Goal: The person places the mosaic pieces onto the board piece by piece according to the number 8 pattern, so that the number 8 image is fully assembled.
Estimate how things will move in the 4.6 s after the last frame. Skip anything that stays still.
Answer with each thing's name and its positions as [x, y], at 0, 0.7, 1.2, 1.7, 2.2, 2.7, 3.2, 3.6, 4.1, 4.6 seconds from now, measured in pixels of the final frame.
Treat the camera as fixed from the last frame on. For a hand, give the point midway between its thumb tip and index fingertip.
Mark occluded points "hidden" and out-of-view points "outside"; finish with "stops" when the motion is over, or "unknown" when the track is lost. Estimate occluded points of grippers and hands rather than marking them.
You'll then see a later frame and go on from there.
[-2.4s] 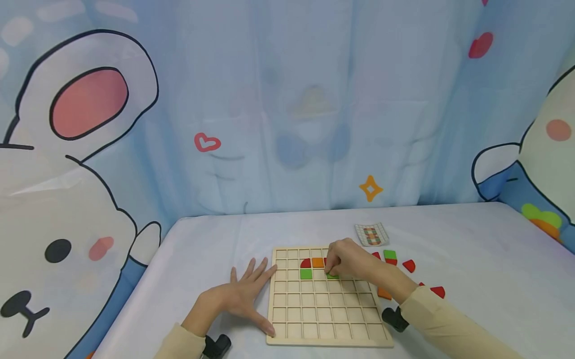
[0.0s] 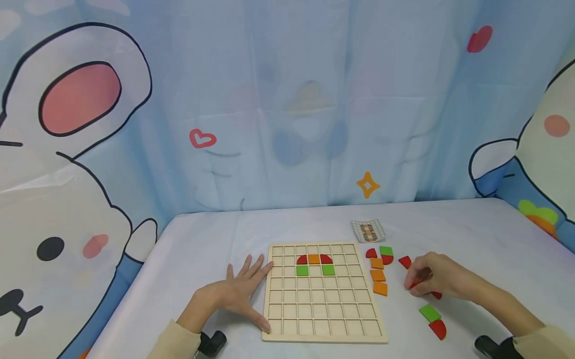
red quarter-circle tile: [415, 285] [407, 289] [401, 292] [397, 295] [383, 295] [354, 284] [331, 281] [329, 285] stops
right hand: [419, 283] [416, 292] [403, 287] [409, 292] [397, 294] [365, 281] [344, 278] [344, 279] [347, 277] [337, 288]

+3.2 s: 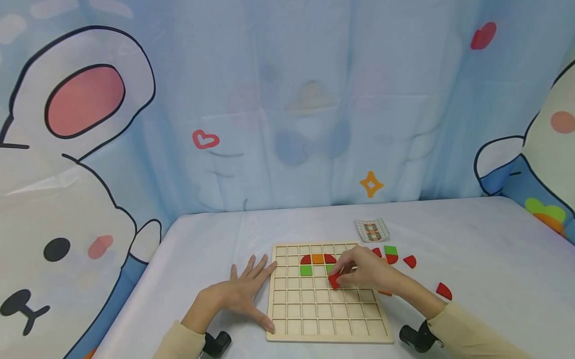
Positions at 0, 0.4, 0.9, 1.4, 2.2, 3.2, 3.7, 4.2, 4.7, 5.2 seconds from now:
right hand: [348, 278] [348, 279] [351, 277] [341, 288] [341, 280] [377, 281] [394, 287] stops

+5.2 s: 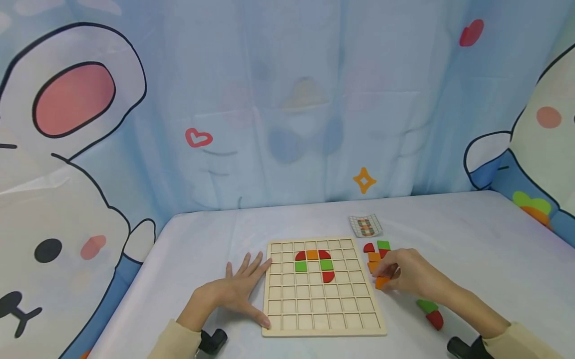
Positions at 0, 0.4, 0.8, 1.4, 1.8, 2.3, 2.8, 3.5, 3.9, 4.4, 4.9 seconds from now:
orange square tile: [382, 282] [359, 272] [319, 272] [315, 277] stops
red quarter-circle tile: [434, 283] [434, 283] [434, 283] [434, 283] [434, 283] [434, 283] [434, 283] [432, 281] [432, 281] [432, 281] [396, 267]
right hand: [391, 281] [367, 271] [331, 268] [326, 272] [325, 272] [325, 273] [349, 272] [432, 277] [435, 280] [434, 279] [401, 271]

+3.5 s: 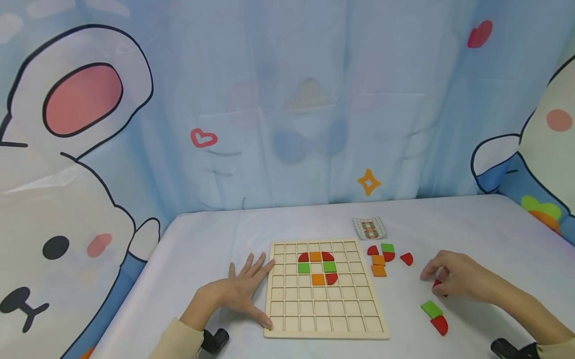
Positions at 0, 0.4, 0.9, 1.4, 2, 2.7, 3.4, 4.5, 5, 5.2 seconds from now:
red quarter-circle tile: [438, 285] [437, 285] [437, 285] [400, 270] [337, 271] [301, 278] stops
right hand: [437, 282] [440, 284] [439, 284] [405, 274] [343, 272] [312, 273] [315, 271] stops

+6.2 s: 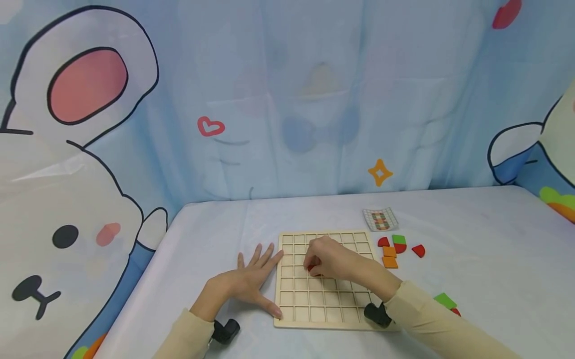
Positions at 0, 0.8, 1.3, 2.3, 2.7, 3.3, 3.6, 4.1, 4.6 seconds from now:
orange square tile: [390, 262] [390, 262] [390, 262] [392, 265] [393, 266] [385, 267] [368, 266] [328, 281] [329, 284]
right hand: [322, 270] [338, 274] [388, 265] [403, 265] [402, 266] [391, 265] [373, 265] [339, 274] [340, 280]

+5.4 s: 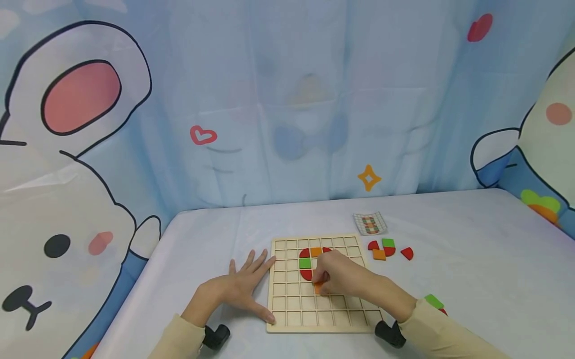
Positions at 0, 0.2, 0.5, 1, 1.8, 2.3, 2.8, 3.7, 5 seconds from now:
red quarter-circle tile: [443, 311] [443, 311] [443, 311] [443, 311] [443, 311] [439, 316] [437, 314] [431, 308] [397, 291]
green square tile: [434, 301] [434, 301] [434, 301] [434, 301] [434, 301] [434, 301] [429, 302] [420, 294] hidden
right hand: [329, 287] [329, 287] [330, 287] [330, 286] [391, 285] [440, 310] [435, 306] [433, 305] [406, 291]

